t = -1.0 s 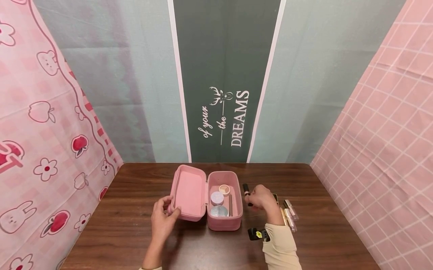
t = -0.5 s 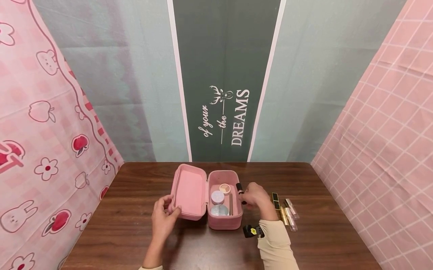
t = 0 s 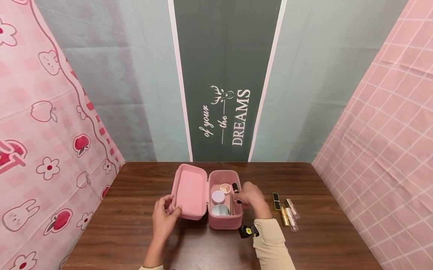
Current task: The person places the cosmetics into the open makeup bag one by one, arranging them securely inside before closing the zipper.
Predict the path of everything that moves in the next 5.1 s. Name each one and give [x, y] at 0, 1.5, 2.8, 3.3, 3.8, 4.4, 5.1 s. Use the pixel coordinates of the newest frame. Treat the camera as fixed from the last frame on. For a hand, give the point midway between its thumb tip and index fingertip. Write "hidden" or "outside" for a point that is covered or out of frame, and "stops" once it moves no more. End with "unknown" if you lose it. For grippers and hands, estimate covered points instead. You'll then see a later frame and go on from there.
black makeup tube with rose-gold band: [237, 193] [229, 204] stops
right hand: [242, 201] [238, 209] [257, 210] [264, 212] [272, 211] [282, 205] [283, 206]

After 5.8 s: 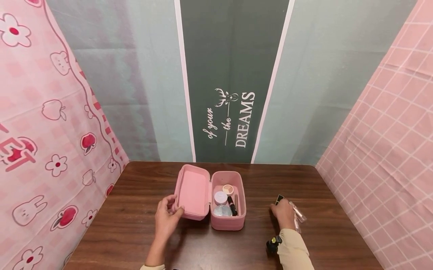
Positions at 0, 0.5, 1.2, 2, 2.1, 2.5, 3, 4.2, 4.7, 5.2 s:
black and gold rectangular lipstick: [279, 200] [277, 199] [273, 202] [267, 196] [265, 196] [257, 195] [250, 192] [239, 191] [236, 190] [235, 202]
right hand: [283, 209] [282, 208] [278, 214] [276, 204] [274, 203] [266, 202] [259, 202] [244, 198] [240, 196] [240, 196]

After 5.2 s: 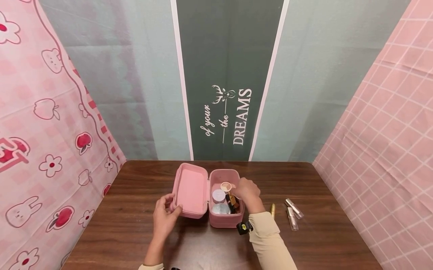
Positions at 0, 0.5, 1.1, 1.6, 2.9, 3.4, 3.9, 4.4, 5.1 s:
gold cylindrical tube: [273, 211] [273, 211] [273, 211] [273, 211] [273, 211] [275, 212] [274, 212] [273, 208] [268, 203]
right hand: [238, 193] [236, 199] [241, 204] [257, 206] [282, 213] [280, 219] [279, 221] [278, 219] [274, 213]

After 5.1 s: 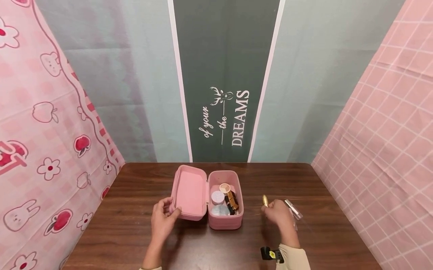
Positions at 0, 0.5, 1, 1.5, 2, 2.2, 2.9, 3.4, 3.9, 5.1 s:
gold cylindrical tube: [265, 202] [258, 198] [249, 194] [242, 193] [236, 192] [211, 197] stops
right hand: [272, 214] [265, 205] [256, 201] [250, 198] [245, 196] [245, 197] [241, 200] [241, 206] [257, 208] [286, 220]

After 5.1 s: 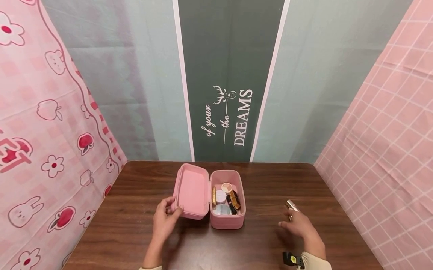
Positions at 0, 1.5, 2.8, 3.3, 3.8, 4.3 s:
silver tube with clear cap: [291, 217] [292, 217] [273, 205] [262, 199] [253, 193] [246, 188]
right hand: [288, 221] [299, 228] [281, 215] [270, 209] [261, 204] [253, 198]

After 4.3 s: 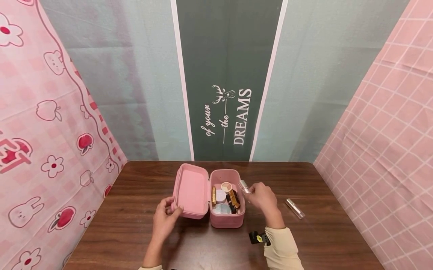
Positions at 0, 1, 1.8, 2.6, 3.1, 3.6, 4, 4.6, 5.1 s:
silver tube with clear cap: [245, 187] [232, 189] [222, 206] stops
right hand: [252, 198] [238, 198] [238, 199] [238, 204] [251, 206] [263, 209] [273, 212] [287, 213] [298, 210]

